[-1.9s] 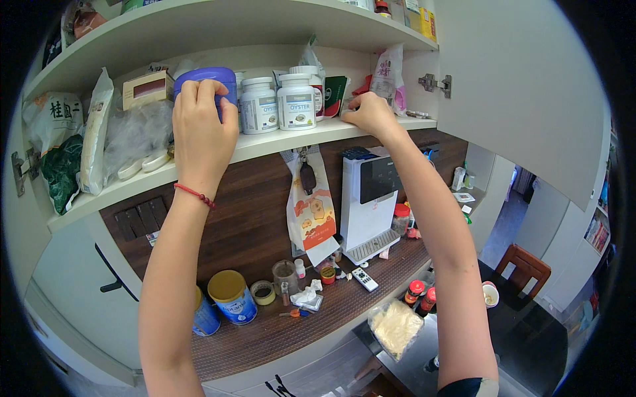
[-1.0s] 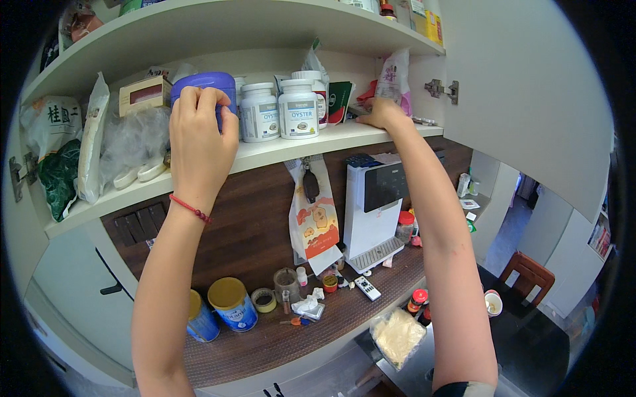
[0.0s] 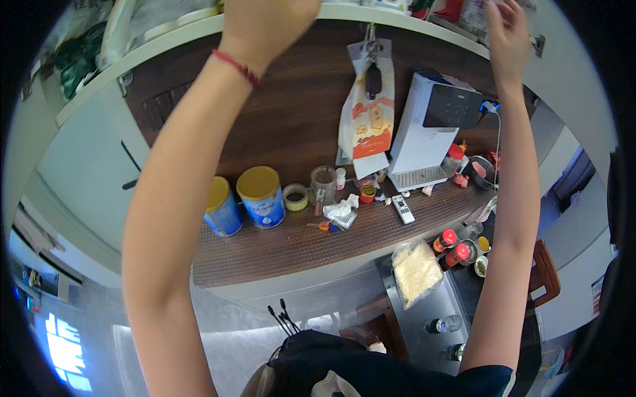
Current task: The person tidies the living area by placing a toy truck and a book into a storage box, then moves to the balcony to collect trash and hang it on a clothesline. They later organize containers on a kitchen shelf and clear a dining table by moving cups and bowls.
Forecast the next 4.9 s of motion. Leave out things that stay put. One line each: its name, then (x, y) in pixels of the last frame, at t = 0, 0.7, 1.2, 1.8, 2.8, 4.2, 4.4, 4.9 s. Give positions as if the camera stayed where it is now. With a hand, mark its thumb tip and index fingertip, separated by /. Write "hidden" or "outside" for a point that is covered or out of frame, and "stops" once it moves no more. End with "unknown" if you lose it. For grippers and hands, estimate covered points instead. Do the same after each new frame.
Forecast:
blue Aptamil formula can with yellow lid: (261, 197) (274, 194) (281, 215) (280, 224) (522, 12) (470, 3) stops
left hand: outside (289, 197)/(264, 166) (286, 219)/(264, 184) (278, 248)/(267, 215) (526, 23)/outside (247, 228)/(214, 206) (230, 244)/(195, 228) (237, 227)/(218, 205)
right hand: (508, 18)/(515, 6) (404, 296)/(409, 284) (311, 275)/(327, 250) (280, 245)/(302, 215) (528, 29)/(535, 20) (382, 209)/(376, 195) (285, 251)/(285, 226) (235, 220)/(247, 187)

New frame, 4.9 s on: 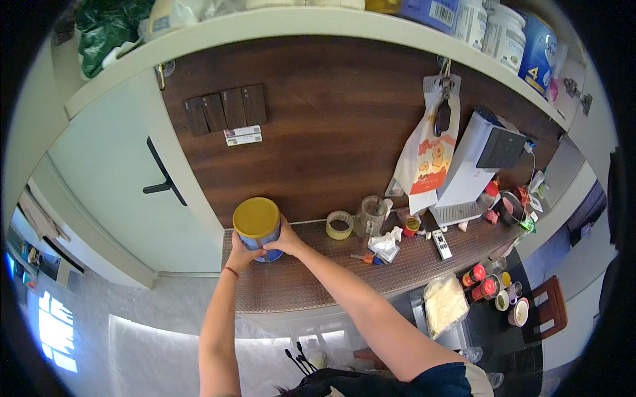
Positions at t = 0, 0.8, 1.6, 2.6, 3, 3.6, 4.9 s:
blue Aptamil formula can with yellow lid: (258, 228) (346, 243) hidden hidden hidden hidden (509, 30)
left hand: (265, 254)/(243, 227) (333, 303)/(294, 234) unknown
right hand: (265, 247)/(278, 211) (338, 302)/(362, 229) unknown

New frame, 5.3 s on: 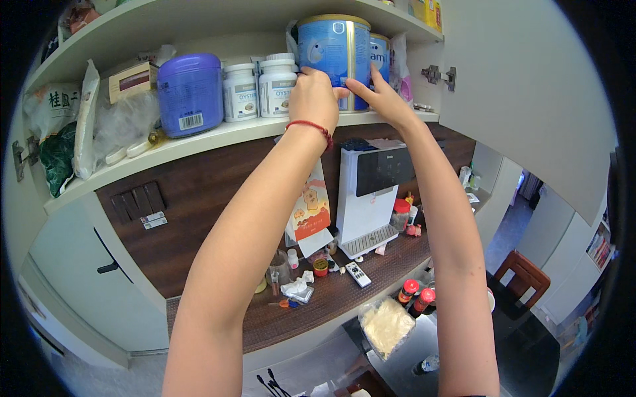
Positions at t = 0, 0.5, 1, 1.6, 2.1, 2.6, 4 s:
blue Aptamil formula can with yellow lid: (334, 62) (327, 60) (338, 79) (326, 69) (326, 69) (326, 69) hidden
plain white cabinet door: (527, 94) (527, 94) (527, 94) (527, 94) (533, 98) (416, 56) (364, 113)
white cabinet door with stickers: (20, 213) (20, 213) (20, 213) (20, 213) hidden hidden (131, 111)
left hand: (341, 90)/(310, 79) (329, 86)/(315, 78) (329, 87)/(326, 74) (188, 322)/(172, 286) unknown
right hand: (347, 82)/(368, 64) (347, 82)/(370, 70) (388, 94)/(389, 79) (549, 222)/(554, 206) (562, 220)/(573, 211) (368, 201)/(411, 144) (345, 210)/(353, 167)

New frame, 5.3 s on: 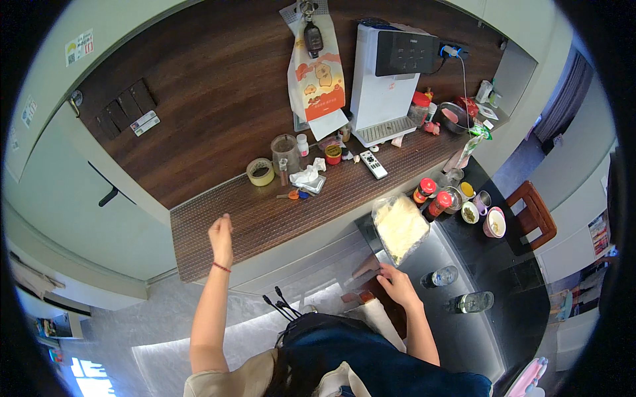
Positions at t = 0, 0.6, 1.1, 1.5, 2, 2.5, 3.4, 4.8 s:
glass mug with brown handle: (285, 155) (285, 155) (285, 155) (288, 152) (284, 154) (284, 160) (364, 196) (530, 289)
left hand: (225, 215)/(228, 228) (240, 198)/(239, 197) (263, 192)/(255, 183) (288, 171)/(283, 176) (281, 171)/(277, 171) (277, 185)/(272, 179) (336, 223)/(337, 216) (286, 233)/(280, 214)
right hand: (381, 278)/(383, 264) (386, 288)/(391, 275) (386, 288)/(392, 277) (392, 297)/(398, 288) (396, 304)/(404, 295) (394, 297)/(400, 286) (342, 219)/(345, 220) (522, 295)/(519, 294)

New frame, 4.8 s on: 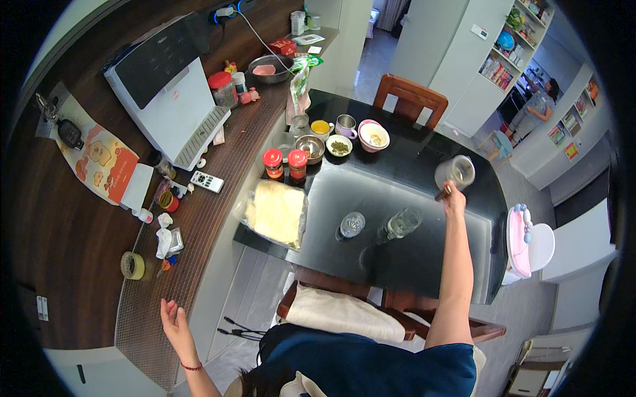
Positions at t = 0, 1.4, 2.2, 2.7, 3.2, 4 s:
glass mug with brown handle: (455, 174) (461, 216) stops
small steel bowl: (309, 150) (309, 150) (313, 151) (378, 180) (442, 201) (442, 193)
left hand: (180, 312)/(164, 299) (205, 280)/(179, 261) (207, 283)/(181, 263) (204, 282)/(179, 263) (201, 283)/(177, 261) (210, 281)/(183, 262)
right hand: (450, 182)/(447, 182) (449, 181)/(444, 178) (322, 158)/(327, 164) (389, 185)/(388, 190) (440, 206)/(441, 210) (295, 142)/(306, 148)

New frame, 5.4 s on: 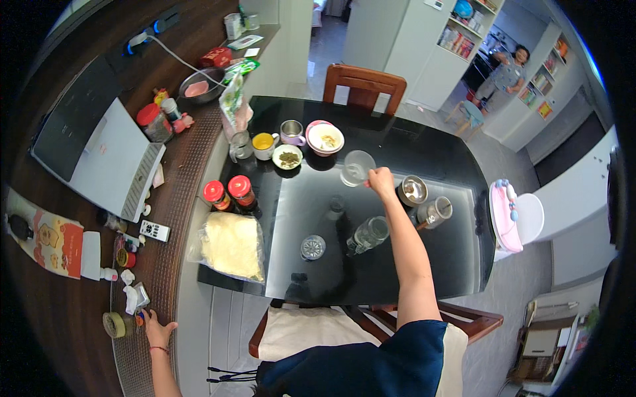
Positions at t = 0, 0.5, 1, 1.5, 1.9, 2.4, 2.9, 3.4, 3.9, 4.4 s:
clear plastic cup: (357, 169) (408, 209) (404, 202) (408, 211) (411, 209) (412, 208) (405, 216) (401, 230) stops
crumpled white tissues: (130, 298) (130, 298) (130, 298) (130, 298) (130, 298) (130, 298) (126, 287) (128, 270) (159, 388) outside
left hand: (175, 327)/(150, 311) (175, 326)/(150, 310) (176, 326)/(151, 309) (178, 324)/(152, 309) (179, 325)/(152, 309) (177, 318)/(155, 310) (134, 290)/(131, 290) (133, 277)/(123, 272) (160, 388)/(156, 381) outside
right hand: (372, 171)/(369, 181) (419, 212)/(414, 220) (415, 207)/(411, 214) (417, 216)/(413, 218) (419, 213)/(416, 215) (429, 202)/(425, 205) (411, 211)/(411, 206) (401, 244)/(401, 237) (237, 270)/(231, 260) (185, 350)/(180, 340)

